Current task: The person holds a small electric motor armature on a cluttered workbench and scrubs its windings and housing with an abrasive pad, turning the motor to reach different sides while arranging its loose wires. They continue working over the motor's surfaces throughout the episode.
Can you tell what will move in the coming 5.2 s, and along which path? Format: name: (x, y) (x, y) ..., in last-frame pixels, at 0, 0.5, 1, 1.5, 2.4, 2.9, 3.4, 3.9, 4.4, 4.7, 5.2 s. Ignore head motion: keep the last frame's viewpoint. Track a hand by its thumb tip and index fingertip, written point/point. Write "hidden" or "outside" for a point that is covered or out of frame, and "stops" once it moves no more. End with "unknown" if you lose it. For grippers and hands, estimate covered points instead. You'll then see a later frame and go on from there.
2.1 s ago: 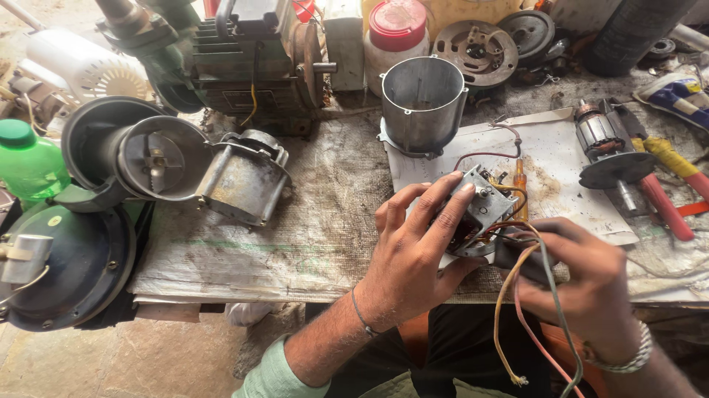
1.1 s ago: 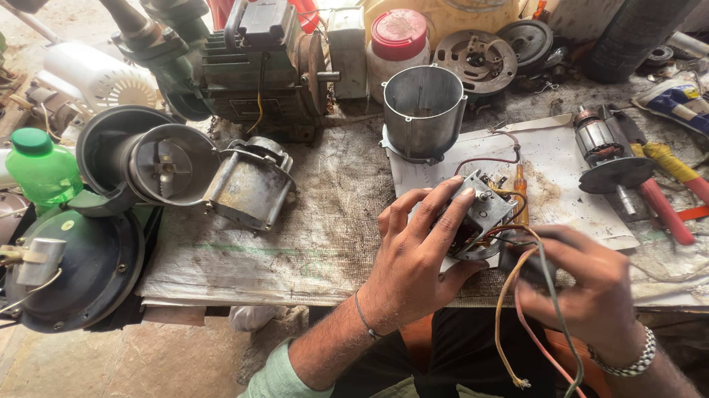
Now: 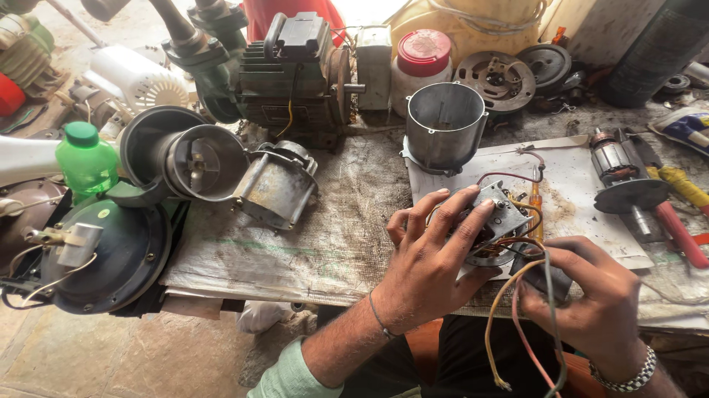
right hand: (523, 282)/(536, 250) (522, 285)/(532, 248) (522, 283)/(531, 247) (524, 278)/(536, 243) (519, 289)/(526, 252) (519, 294)/(527, 258) (516, 293)/(524, 260) (516, 291)/(526, 250) (517, 295)/(526, 263) (521, 284)/(528, 249) (524, 281)/(528, 247)

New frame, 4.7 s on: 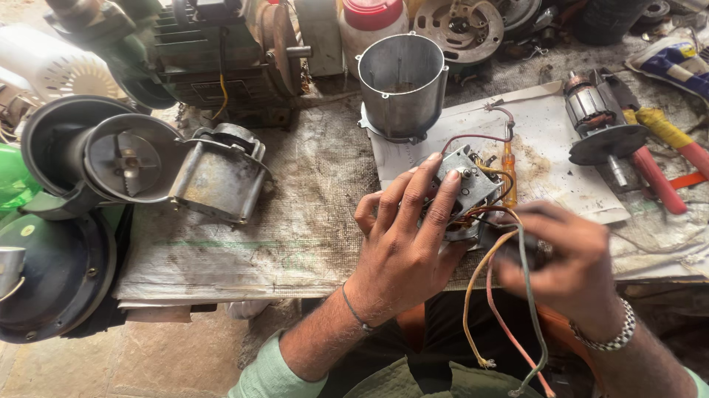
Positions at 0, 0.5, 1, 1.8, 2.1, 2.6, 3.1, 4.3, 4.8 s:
dark abrasive pad: (511, 243) (510, 241) (509, 241) (495, 243) (491, 254) (499, 245) (501, 249) (507, 240) (506, 240)
right hand: (494, 256)/(500, 218) (497, 252)/(499, 216) (492, 250)/(502, 215) (481, 260)/(501, 221) (479, 267)/(495, 228) (486, 267)/(499, 231) (486, 271)/(493, 233) (498, 256)/(502, 214) (496, 258)/(501, 218)

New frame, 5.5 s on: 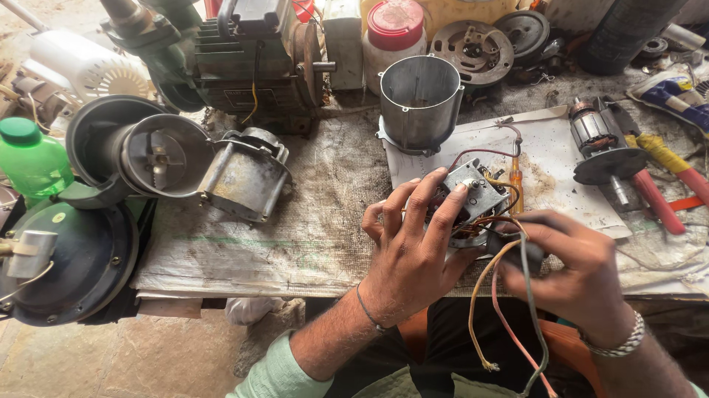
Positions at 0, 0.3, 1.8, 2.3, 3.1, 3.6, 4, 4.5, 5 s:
right hand: (506, 258)/(507, 224) (504, 274)/(504, 236) (512, 248)/(514, 213) (505, 265)/(503, 224) (508, 262)/(510, 225) (512, 250)/(520, 215) (504, 273)/(505, 232) (507, 259)/(511, 225) (508, 257)/(511, 223)

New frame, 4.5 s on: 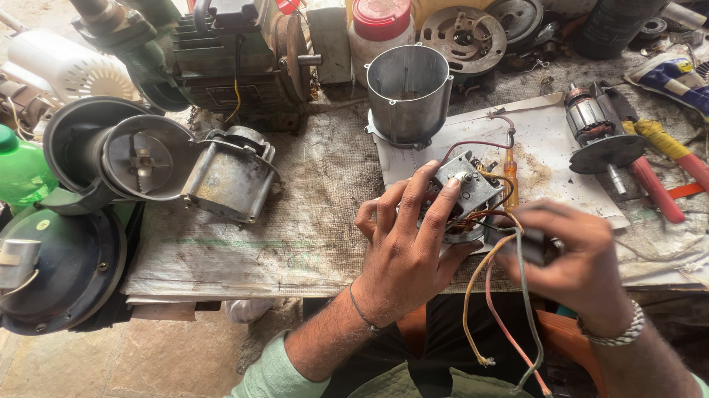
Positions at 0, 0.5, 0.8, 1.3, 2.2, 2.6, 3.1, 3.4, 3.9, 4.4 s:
right hand: (500, 255)/(504, 220) (502, 252)/(505, 217) (503, 242)/(512, 207) (503, 245)/(510, 211) (504, 247)/(506, 217) (497, 277)/(497, 241) (500, 265)/(500, 234) (497, 278)/(494, 239) (498, 278)/(492, 238) (498, 273)/(495, 233)

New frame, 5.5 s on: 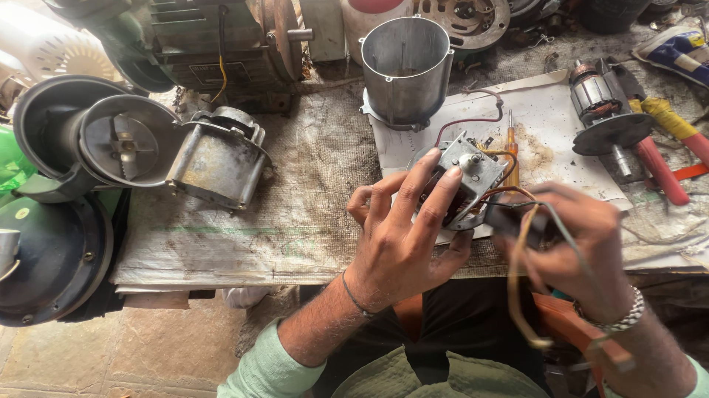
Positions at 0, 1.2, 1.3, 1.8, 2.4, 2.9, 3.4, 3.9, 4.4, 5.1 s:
dark abrasive pad: (516, 222) (517, 220) (509, 241) (518, 236) (519, 233) (514, 244) (512, 248) (512, 249) (508, 248) (515, 245)
left hand: (459, 232)/(456, 168) (456, 241)/(451, 178) (458, 241)/(452, 179) (471, 234)/(453, 184) (472, 234)/(460, 172) (472, 237)/(461, 172) (471, 236)/(461, 172) (461, 239)/(464, 170) (470, 235)/(462, 172) (469, 238)/(464, 173)
right hand: (497, 236)/(510, 200) (504, 233)/(520, 196) (499, 273)/(497, 229) (504, 258)/(498, 218) (505, 252)/(497, 214) (503, 268)/(497, 228) (500, 276)/(495, 235) (500, 273)/(494, 233) (501, 267)/(496, 227) (505, 261)/(503, 222)

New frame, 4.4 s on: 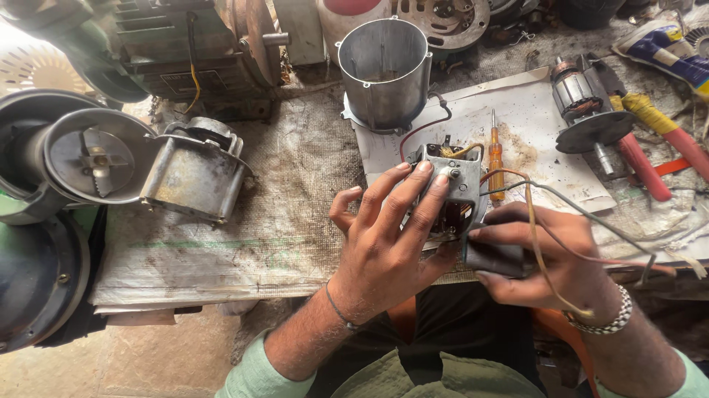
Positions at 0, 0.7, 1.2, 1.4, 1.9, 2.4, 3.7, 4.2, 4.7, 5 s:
dark abrasive pad: (494, 253) (501, 250) (498, 252) (497, 250) (499, 248) (497, 252) (504, 241) (500, 240) stops
left hand: (455, 241)/(443, 180) (454, 245)/(444, 181) (455, 245)/(391, 156) (453, 249)/(377, 150) (448, 249)/(383, 146) (453, 248)/(391, 147) (450, 251)/(437, 165) stops
right hand: (487, 273)/(481, 233) (491, 266)/(487, 227) (487, 276)/(480, 235) (486, 278)/(480, 234) (487, 271)/(480, 231) (488, 275)/(479, 236) (493, 255)/(491, 213) (487, 256)/(488, 211) (476, 265)/(479, 215) (470, 266)/(480, 212)

